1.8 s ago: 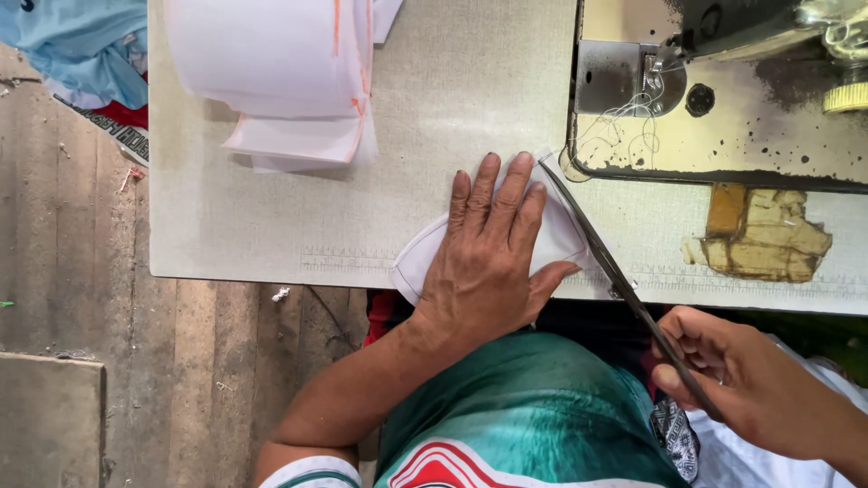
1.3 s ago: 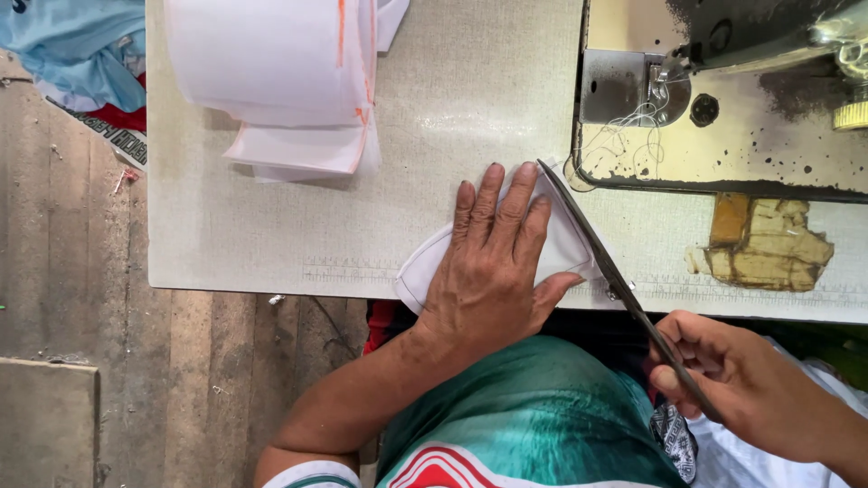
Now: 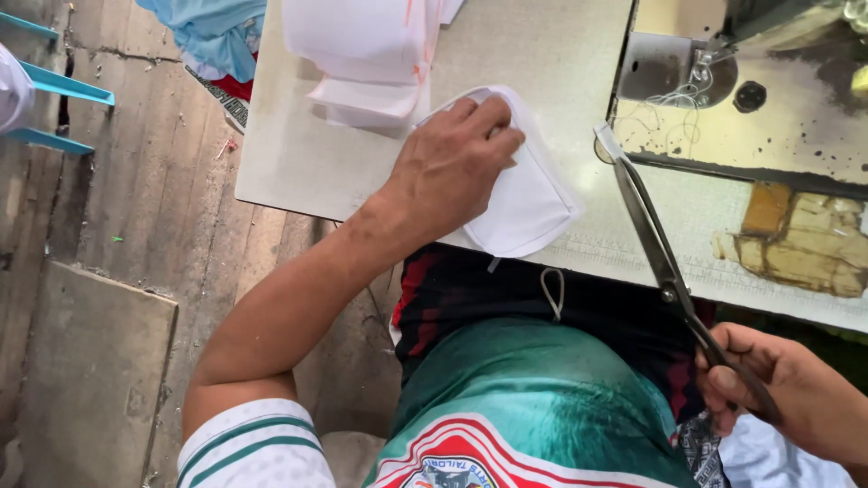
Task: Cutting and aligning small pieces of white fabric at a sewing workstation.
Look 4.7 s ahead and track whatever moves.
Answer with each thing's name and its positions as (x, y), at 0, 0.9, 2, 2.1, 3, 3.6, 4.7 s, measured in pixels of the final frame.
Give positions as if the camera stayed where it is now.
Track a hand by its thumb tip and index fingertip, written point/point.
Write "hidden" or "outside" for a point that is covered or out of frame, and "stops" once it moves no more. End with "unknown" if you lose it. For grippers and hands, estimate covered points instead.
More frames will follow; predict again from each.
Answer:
large black tailor's shears: (673, 285) (670, 340) (688, 315) (689, 318) (628, 315) (625, 312) (612, 305)
stitched white fabric piece: (509, 179) (508, 172) (501, 205) (494, 186) (486, 162) (461, 171) (461, 171)
straight white fabric strip: (614, 152) (626, 169) stops
left hand: (509, 159)/(508, 142) (576, 227)/(525, 112) (499, 182)/(532, 176) (482, 169)/(517, 132) (519, 186)/(516, 121) (523, 202)/(518, 136) (526, 219)/(504, 151)
right hand: (708, 376)/(708, 371) (715, 422)/(705, 427) (718, 399)/(704, 396) (721, 395)/(692, 387) (673, 396)/(651, 395) (642, 400)/(646, 392) (623, 387)/(647, 396)

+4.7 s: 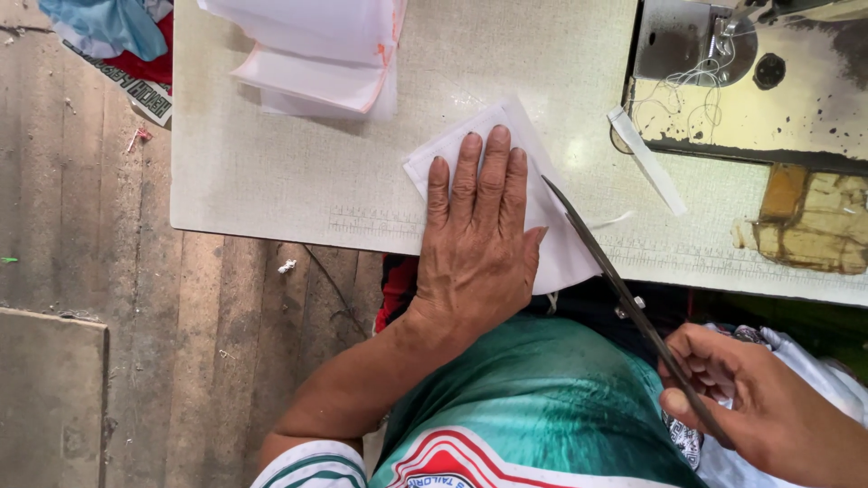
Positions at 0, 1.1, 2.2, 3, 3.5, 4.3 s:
large black tailor's shears: (628, 304) (618, 293) (600, 270) (602, 274) (598, 271) (595, 262)
left hand: (544, 226)/(520, 151) (528, 224)/(510, 162) (525, 228)/(518, 167) stops
right hand: (652, 392)/(675, 397) (638, 382)/(659, 385) (619, 354)/(641, 361) (620, 356)/(641, 367) (614, 353)/(640, 365) (611, 344)/(635, 354)

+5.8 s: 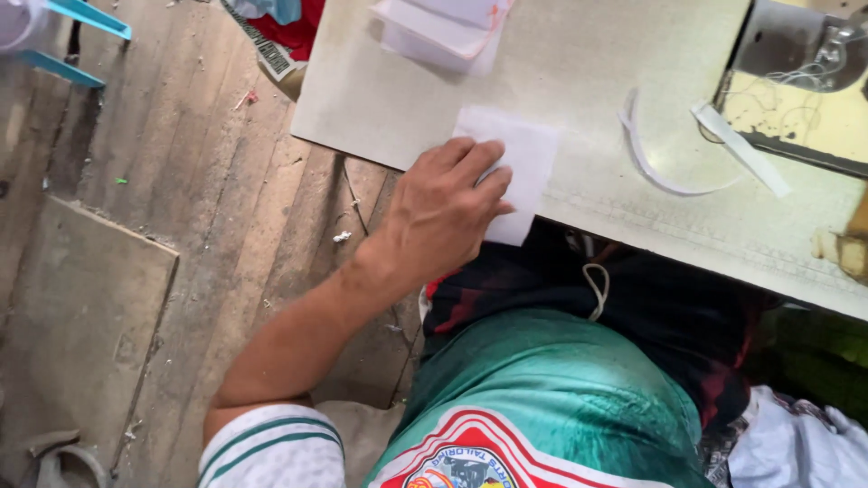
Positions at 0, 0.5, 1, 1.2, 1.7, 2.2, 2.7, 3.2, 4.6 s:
stitched white fabric piece: (499, 176) (420, 173) (425, 186) (435, 184) (446, 184) (452, 185) (451, 183) (457, 187) (465, 183)
straight white fabric strip: (742, 149) (705, 204) (672, 254) hidden hidden hidden hidden hidden hidden
left hand: (509, 201)/(499, 184) (439, 189)/(434, 157) (428, 213)/(437, 181) (440, 215)/(441, 182) (455, 222)/(453, 187) (454, 223)/(456, 191) (455, 224)/(457, 191) (462, 225)/(465, 191) (469, 213)/(477, 180)

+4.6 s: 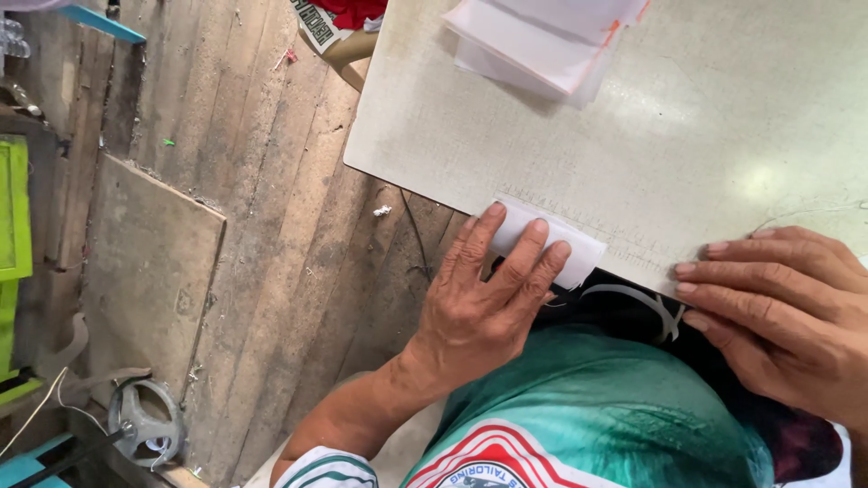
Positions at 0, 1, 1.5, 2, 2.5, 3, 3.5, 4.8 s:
large black tailor's shears: hidden hidden hidden outside (836, 466) (782, 422) (781, 421) (784, 406)
stitched white fabric piece: (545, 247) (616, 248) (667, 258) (827, 284) (766, 291) (756, 292) stops
left hand: (548, 284)/(563, 249) (622, 301)/(688, 265) (672, 298)/(737, 262) (727, 273)/outside (713, 318)/(815, 310) (712, 323)/(812, 322) (725, 332)/(809, 323) (719, 358)/(798, 346)

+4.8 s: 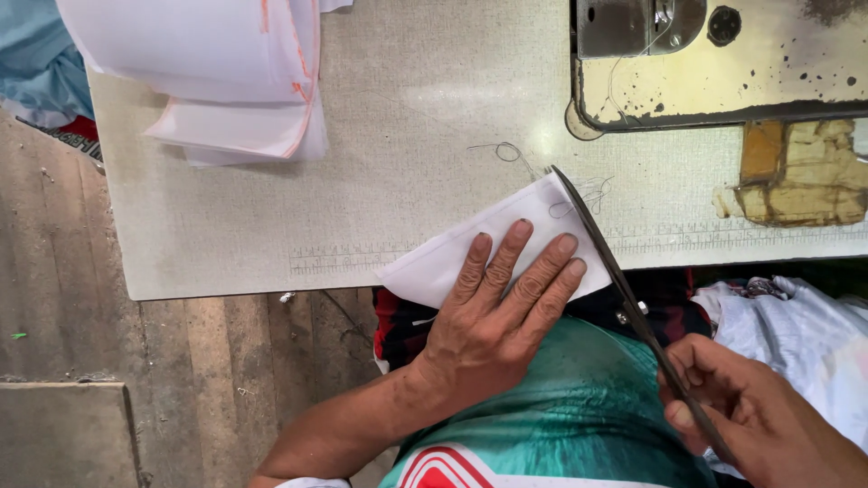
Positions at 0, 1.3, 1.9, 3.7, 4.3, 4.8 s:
large black tailor's shears: (632, 309) (620, 308) (695, 318) hidden hidden hidden
stitched white fabric piece: (502, 248) (502, 248) (435, 266) (504, 252) (412, 251) (379, 300)
left hand: (534, 306)/(581, 266) (536, 314)/(579, 271) (438, 320)/(475, 271) (455, 241)/(490, 182) (357, 265)/(357, 211) (315, 329)/(314, 287)
right hand: (656, 400)/(672, 405) (644, 400)/(662, 395) (800, 436)/(756, 411) unknown

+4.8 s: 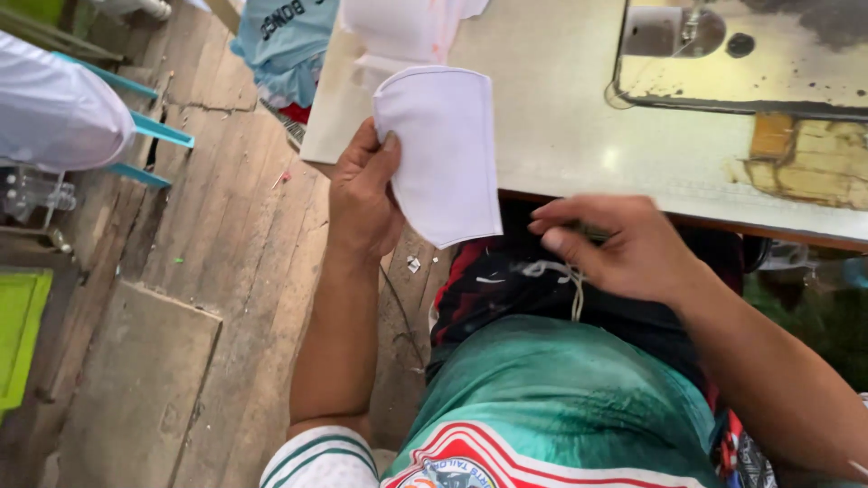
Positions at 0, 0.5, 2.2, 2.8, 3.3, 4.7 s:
stitched white fabric piece: (439, 153) (680, 278) outside outside hidden hidden
stitched white fabric piece: hidden hidden hidden hidden outside (820, 308)
left hand: (399, 138)/(407, 114) (647, 351)/(686, 325) (590, 309)/(594, 299) (594, 224)/(583, 200) (682, 285)/(683, 275) (787, 307)/(771, 295)
right hand: (550, 239)/(537, 228) (704, 291)/(685, 270) outside outside outside outside

